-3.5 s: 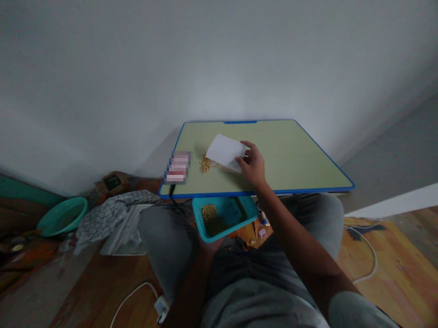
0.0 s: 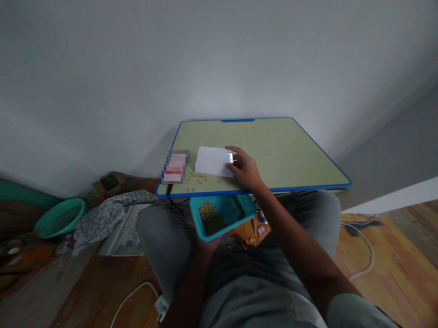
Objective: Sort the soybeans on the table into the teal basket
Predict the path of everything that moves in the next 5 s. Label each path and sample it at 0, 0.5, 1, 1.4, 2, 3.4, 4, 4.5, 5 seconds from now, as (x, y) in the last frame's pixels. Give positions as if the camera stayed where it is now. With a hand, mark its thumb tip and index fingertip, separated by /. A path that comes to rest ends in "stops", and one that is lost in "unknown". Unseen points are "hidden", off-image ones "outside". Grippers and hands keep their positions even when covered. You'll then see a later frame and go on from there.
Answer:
white plastic scraper: (214, 161) (232, 165) (227, 173) (225, 176) (221, 171) (212, 172) (195, 176) (199, 174) (214, 161)
teal rectangular basket: (222, 215) (222, 215) (221, 215) (221, 215) (216, 213) (208, 212) (201, 212) (202, 212) (211, 213)
pile of soybeans and rice: (201, 177) (211, 155) stops
left hand: (204, 215)/(209, 208) (203, 215)/(210, 208) (203, 214)/(210, 206) (203, 213)/(211, 206) (200, 213)/(208, 204) (192, 212)/(201, 203) (189, 212)/(197, 201) (189, 213)/(197, 201) (197, 213)/(204, 204)
right hand: (228, 166)/(225, 149) (243, 171)/(246, 156) (241, 177)/(239, 162) (240, 179)/(237, 164) (234, 175)/(232, 157) (225, 177)/(221, 158) (210, 178)/(203, 163) (214, 177)/(209, 161) (221, 171)/(227, 155)

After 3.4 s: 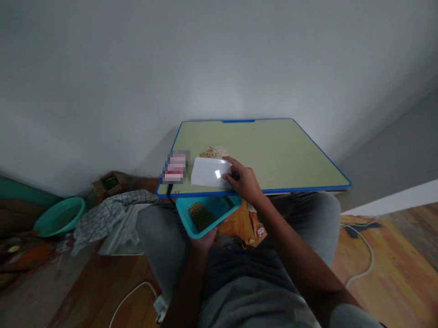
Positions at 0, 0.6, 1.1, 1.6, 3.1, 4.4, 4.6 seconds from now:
white plastic scraper: (211, 172) (194, 176) (199, 174) (214, 161) (243, 150) (224, 153) (209, 155)
teal rectangular basket: (207, 212) (200, 212) (201, 212) (210, 213) (222, 214) (214, 214) (215, 214)
pile of soybeans and rice: (213, 153) (213, 153) (213, 153) (213, 153) (213, 153) (202, 160) (204, 160)
right hand: (225, 177)/(221, 158) (210, 179)/(203, 163) (214, 178)/(209, 162) (221, 171)/(227, 156) (248, 160)/(255, 153) (229, 160)/(235, 145) (213, 160)/(219, 146)

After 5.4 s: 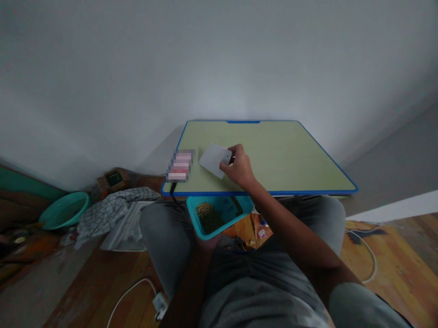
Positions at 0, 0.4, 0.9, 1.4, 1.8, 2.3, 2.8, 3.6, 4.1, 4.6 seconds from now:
white plastic scraper: (216, 159) (226, 146) (229, 154) (225, 157) (224, 158) (223, 160) (217, 170) (219, 165) (258, 171) (257, 166)
teal rectangular basket: (218, 214) (219, 214) (219, 214) (218, 214) (218, 214) (218, 214) (219, 214) (220, 214) (240, 217) (233, 216)
right hand: (221, 164)/(227, 152) (234, 153)/(239, 138) (239, 161)/(242, 145) (236, 165)/(236, 148) (235, 165)/(234, 148) (234, 166)/(233, 149) (230, 173)/(227, 157) (231, 170)/(232, 154) (269, 173)/(271, 160) (269, 171)/(273, 158)

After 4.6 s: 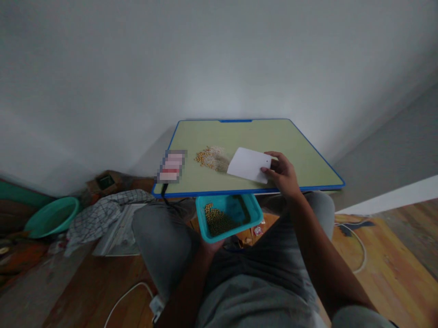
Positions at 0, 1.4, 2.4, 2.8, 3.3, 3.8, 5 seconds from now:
white plastic scraper: (249, 165) (231, 160) (230, 159) (228, 160) (221, 176) (221, 177) (231, 160)
teal rectangular basket: (228, 215) hidden (216, 215) (216, 215) (218, 215) hidden (218, 215)
right hand: (260, 169)/(265, 156) (241, 166)/(243, 151) (240, 165)/(243, 151) (240, 166)/(241, 151) (233, 177)/(231, 163) (232, 179)/(232, 164) (242, 166)/(245, 153)

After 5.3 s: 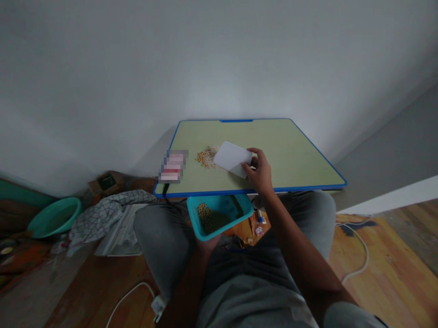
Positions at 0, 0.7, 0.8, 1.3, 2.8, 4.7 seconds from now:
white plastic scraper: (233, 159) (234, 158) (234, 158) (232, 158) (219, 177) (226, 165)
right hand: (243, 165)/(246, 152) (245, 165)/(247, 151) (244, 165)/(246, 151) (242, 165)/(244, 151) (231, 179)/(229, 165) (238, 170)/(239, 156)

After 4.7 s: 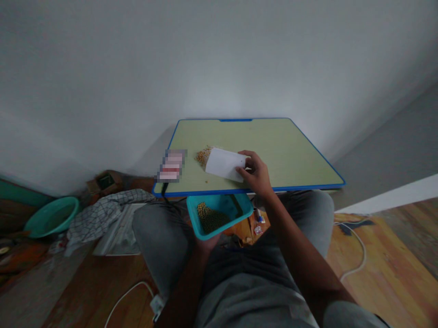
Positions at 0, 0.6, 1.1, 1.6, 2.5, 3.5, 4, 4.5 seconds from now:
white plastic scraper: (225, 164) (225, 163) (222, 168) (219, 176) (224, 165) (228, 157) (224, 160) (225, 160)
right hand: (237, 169)/(238, 155) (237, 169)/(238, 154) (233, 172)/(233, 158) (231, 177)/(229, 163) (236, 169)/(237, 155) (238, 165)/(240, 150) (236, 167)/(236, 152) (236, 167)/(236, 152)

